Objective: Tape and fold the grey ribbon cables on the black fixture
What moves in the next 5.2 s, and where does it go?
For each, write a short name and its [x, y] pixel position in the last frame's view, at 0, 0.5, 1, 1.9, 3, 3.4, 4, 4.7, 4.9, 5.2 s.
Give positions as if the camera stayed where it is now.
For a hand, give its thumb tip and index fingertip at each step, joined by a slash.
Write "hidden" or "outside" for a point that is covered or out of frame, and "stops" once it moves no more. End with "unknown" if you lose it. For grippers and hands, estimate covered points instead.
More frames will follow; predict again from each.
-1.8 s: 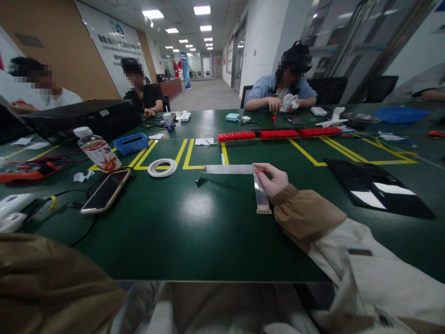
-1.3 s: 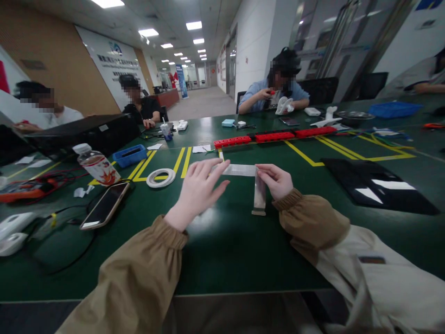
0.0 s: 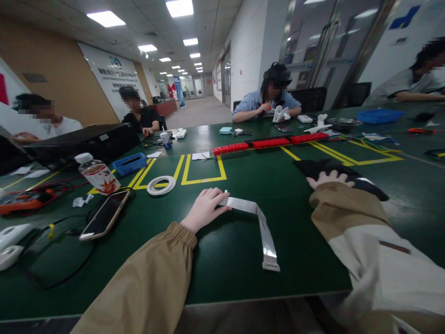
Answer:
black fixture panel: [341, 177] [244, 194] [243, 197] stops
left hand: [230, 208]/[230, 195] [228, 205]/[230, 192] [232, 208]/[232, 193] [233, 209]/[231, 205] [234, 210]/[236, 201] [241, 213]/[236, 189] [241, 217]/[228, 194] [133, 203]/[117, 200] [121, 207]/[106, 207] [122, 204]/[103, 208]
right hand: [307, 176]/[322, 175] [252, 216]/[241, 201] [255, 193]/[249, 196] [253, 203]/[248, 200] [253, 202]/[247, 197] [246, 212]/[240, 190] [243, 218]/[238, 191] [246, 210]/[241, 186] stops

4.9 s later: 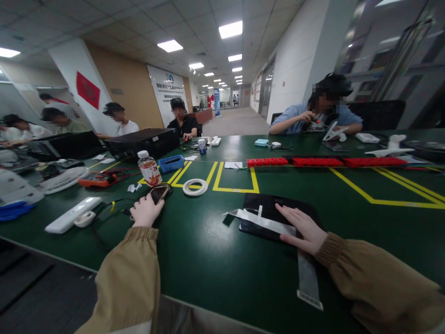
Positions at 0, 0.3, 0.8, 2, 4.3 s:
grey ribbon cable: [284, 228] [283, 229] [262, 226] stops
smartphone in tan case: [152, 199] [153, 199] [150, 198] [195, 253] [196, 254]
left hand: [162, 200]/[151, 197] [163, 197]/[148, 197] [159, 207]/[139, 195] outside/[179, 242] outside/[174, 262]
right hand: [280, 233]/[276, 206] [279, 234]/[275, 204] [273, 269]/[270, 228] [211, 247]/[206, 229] [218, 237]/[210, 242]

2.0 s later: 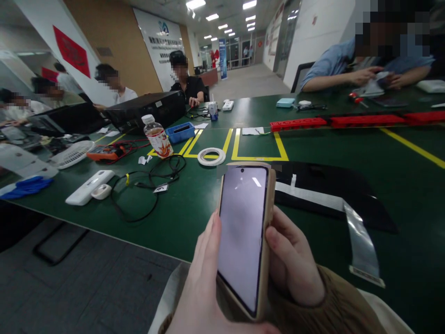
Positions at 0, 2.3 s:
left hand: [276, 326]/[211, 218] [299, 328]/[213, 246]
right hand: [266, 228]/[250, 204] [268, 214]/[257, 220]

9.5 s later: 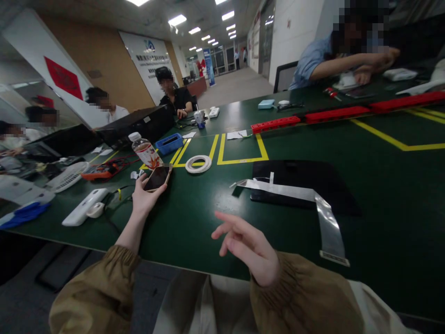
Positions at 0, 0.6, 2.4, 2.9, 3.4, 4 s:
grey ribbon cable: [303, 193] [303, 193] hidden outside outside outside
black fixture panel: [302, 185] [299, 181] hidden outside outside outside
left hand: [165, 183]/[146, 173] [212, 198]/[210, 174] [276, 203]/[290, 194] [275, 203]/[289, 193] [276, 201]/[285, 190] [265, 192]/[274, 180]
right hand: [226, 238]/[215, 214] [318, 173]/[302, 168] unknown

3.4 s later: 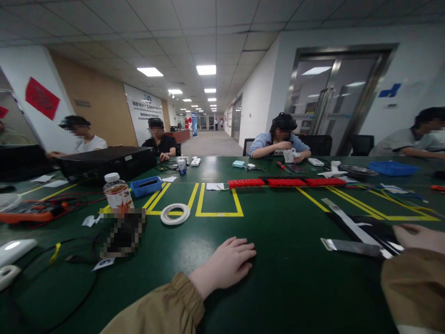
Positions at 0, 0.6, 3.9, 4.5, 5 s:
grey ribbon cable: [362, 238] [346, 239] [346, 239] hidden hidden
left hand: [252, 267]/[259, 253] [241, 254]/[248, 240] unknown

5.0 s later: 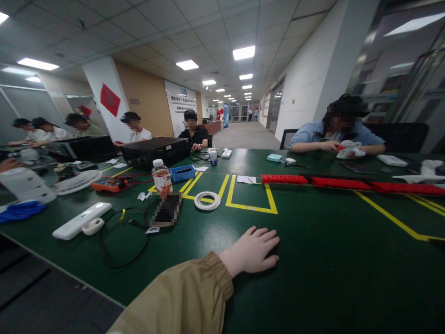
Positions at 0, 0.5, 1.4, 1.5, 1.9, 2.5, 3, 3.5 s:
grey ribbon cable: hidden [376, 172] [294, 224] [295, 216] [313, 222] [316, 225] [308, 225] [295, 223]
left hand: [280, 260]/[282, 240] [285, 252]/[281, 234] [251, 206]/[250, 216] [250, 206]/[248, 216] [252, 208]/[249, 218] [249, 206]/[256, 219] [252, 211]/[251, 220] [243, 210]/[244, 221]

